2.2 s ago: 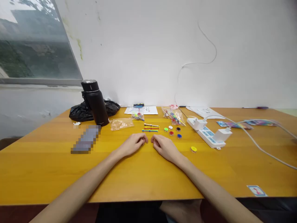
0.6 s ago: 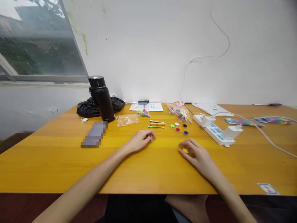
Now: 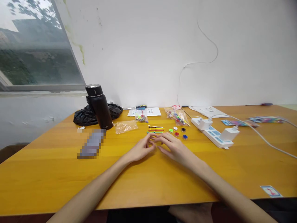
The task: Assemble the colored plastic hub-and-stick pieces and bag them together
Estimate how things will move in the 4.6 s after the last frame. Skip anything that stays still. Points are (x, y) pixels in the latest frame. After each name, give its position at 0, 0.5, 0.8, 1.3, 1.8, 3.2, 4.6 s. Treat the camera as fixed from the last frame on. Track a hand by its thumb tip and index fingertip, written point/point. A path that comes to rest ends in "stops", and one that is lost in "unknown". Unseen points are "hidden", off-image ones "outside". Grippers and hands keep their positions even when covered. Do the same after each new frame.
yellow plastic disc hub: (166, 146) (150, 138) (150, 138) (151, 139) (150, 137) (148, 133) (147, 132)
yellow plastic stick: (156, 129) (156, 129) (156, 129) (156, 129) (158, 124) (147, 132) (146, 131)
left hand: (156, 146)/(159, 139) (153, 141)/(155, 137) (153, 142)/(155, 139) (153, 143)/(155, 139) (153, 140)/(154, 137) (151, 134)/(150, 132) (149, 131)/(149, 130)
right hand: (160, 146)/(154, 144) (156, 139)/(149, 138) (166, 130)/(161, 127) (165, 131)/(165, 131) (166, 125)/(165, 126) (155, 135)/(155, 134) (153, 137)/(151, 137)

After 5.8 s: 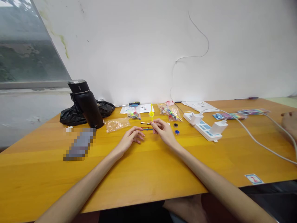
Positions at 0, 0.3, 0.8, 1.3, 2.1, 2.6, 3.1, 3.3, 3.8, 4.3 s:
yellow plastic disc hub: (152, 114) (150, 115) (149, 114) (146, 115) (141, 131) (122, 124) hidden hidden hidden (116, 135)
yellow plastic stick: (152, 114) (150, 115) (149, 114) (146, 116) (140, 132) (121, 130) (116, 135) stops
left hand: (141, 130)/(143, 131) (141, 131)/(143, 131) (142, 131)/(143, 132) (140, 130)/(142, 129) (141, 130)/(140, 130) (124, 125)/(121, 129) unknown
right hand: (151, 123)/(151, 125) (152, 123)/(151, 126) (151, 124)/(150, 127) (147, 128)/(147, 129) (141, 144)/(142, 145) (141, 146)/(141, 146) (142, 146)/(142, 147) (142, 146)/(142, 147) (143, 145)/(142, 147) (162, 128)/(160, 127)

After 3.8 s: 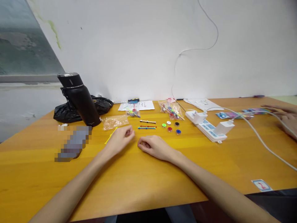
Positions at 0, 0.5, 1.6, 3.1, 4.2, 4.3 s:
green plastic disc hub: (164, 125) (162, 126) (143, 137) (142, 135) (138, 127) (137, 126)
green plastic stick: (147, 128) (147, 128) (147, 128) (141, 126) (143, 119) (140, 123)
left hand: (134, 132)/(130, 136) (143, 142)/(135, 147) (146, 140)/(145, 138) (145, 138)/(144, 135) (139, 128)/(139, 124) (139, 129)/(139, 123)
right hand: (142, 145)/(141, 147) (163, 127)/(161, 125) (157, 129)/(155, 129) (149, 127)/(151, 128) (152, 125)/(151, 121) (150, 127)/(148, 124)

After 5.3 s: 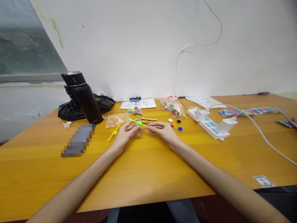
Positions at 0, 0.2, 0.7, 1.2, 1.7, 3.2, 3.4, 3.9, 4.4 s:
green plastic disc hub: (139, 123) (139, 123) (140, 123) (140, 124) (138, 126) (146, 116) (152, 110) (144, 117) (135, 127)
green plastic stick: (139, 123) (139, 123) (140, 123) (139, 124) (137, 126) (146, 116) (152, 110) (145, 116) (135, 126)
right hand: (149, 127)/(148, 125) (148, 128)/(148, 126) (149, 128)/(149, 127) (148, 129)/(148, 129) (144, 135)/(144, 134) (147, 127)/(146, 131) (152, 122)/(149, 125) (147, 129)/(146, 131) (141, 142)/(141, 144)

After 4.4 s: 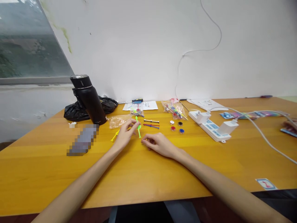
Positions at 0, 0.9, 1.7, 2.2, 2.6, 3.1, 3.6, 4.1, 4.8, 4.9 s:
green plastic disc hub: (139, 127) (126, 127) (126, 131) stops
green plastic stick: (138, 127) (127, 127) (126, 129) stops
red plastic disc hub: (173, 128) (173, 128) (158, 131) (147, 133) (144, 132) (146, 135) (143, 129) stops
red plastic stick: (152, 125) (152, 125) (152, 125) (151, 124) (150, 124) (153, 124) (145, 127) (151, 119) (154, 120) (154, 120)
left hand: (139, 123)/(140, 125) (129, 128)/(129, 128) (134, 125)/(137, 125) (147, 141)/(148, 138) (146, 137)/(146, 134) (146, 139)/(149, 136) (147, 132)/(147, 130) (146, 131)/(145, 128) (145, 130)/(146, 126) (144, 129)/(146, 125)
right hand: (143, 142)/(143, 145) (144, 143)/(144, 147) (165, 131)/(161, 128) (145, 137)/(148, 137) (153, 132)/(151, 128) (156, 129)/(152, 126) (149, 132)/(147, 131) (153, 127)/(151, 126) (155, 124)/(153, 121) (155, 124)/(153, 121)

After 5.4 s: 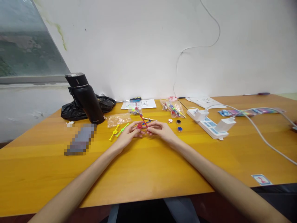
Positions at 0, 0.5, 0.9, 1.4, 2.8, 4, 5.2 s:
red plastic disc hub: (140, 126) (141, 128) (141, 128) (138, 126) (137, 126) (145, 121) (114, 120)
red plastic stick: (144, 122) (140, 127) (141, 128) (137, 126) (137, 127) (145, 121) (115, 118)
left hand: (142, 128)/(144, 123) (144, 130)/(146, 124) (144, 131)/(146, 124) (140, 127)/(141, 124) (139, 127)/(143, 126) (139, 125)/(140, 122) (116, 121)/(116, 123)
right hand: (148, 129)/(147, 127) (145, 132)/(145, 131) (145, 133)/(147, 131) (144, 133)/(145, 134) (144, 134)/(144, 138) (146, 132)/(145, 134) (144, 137)/(142, 139)

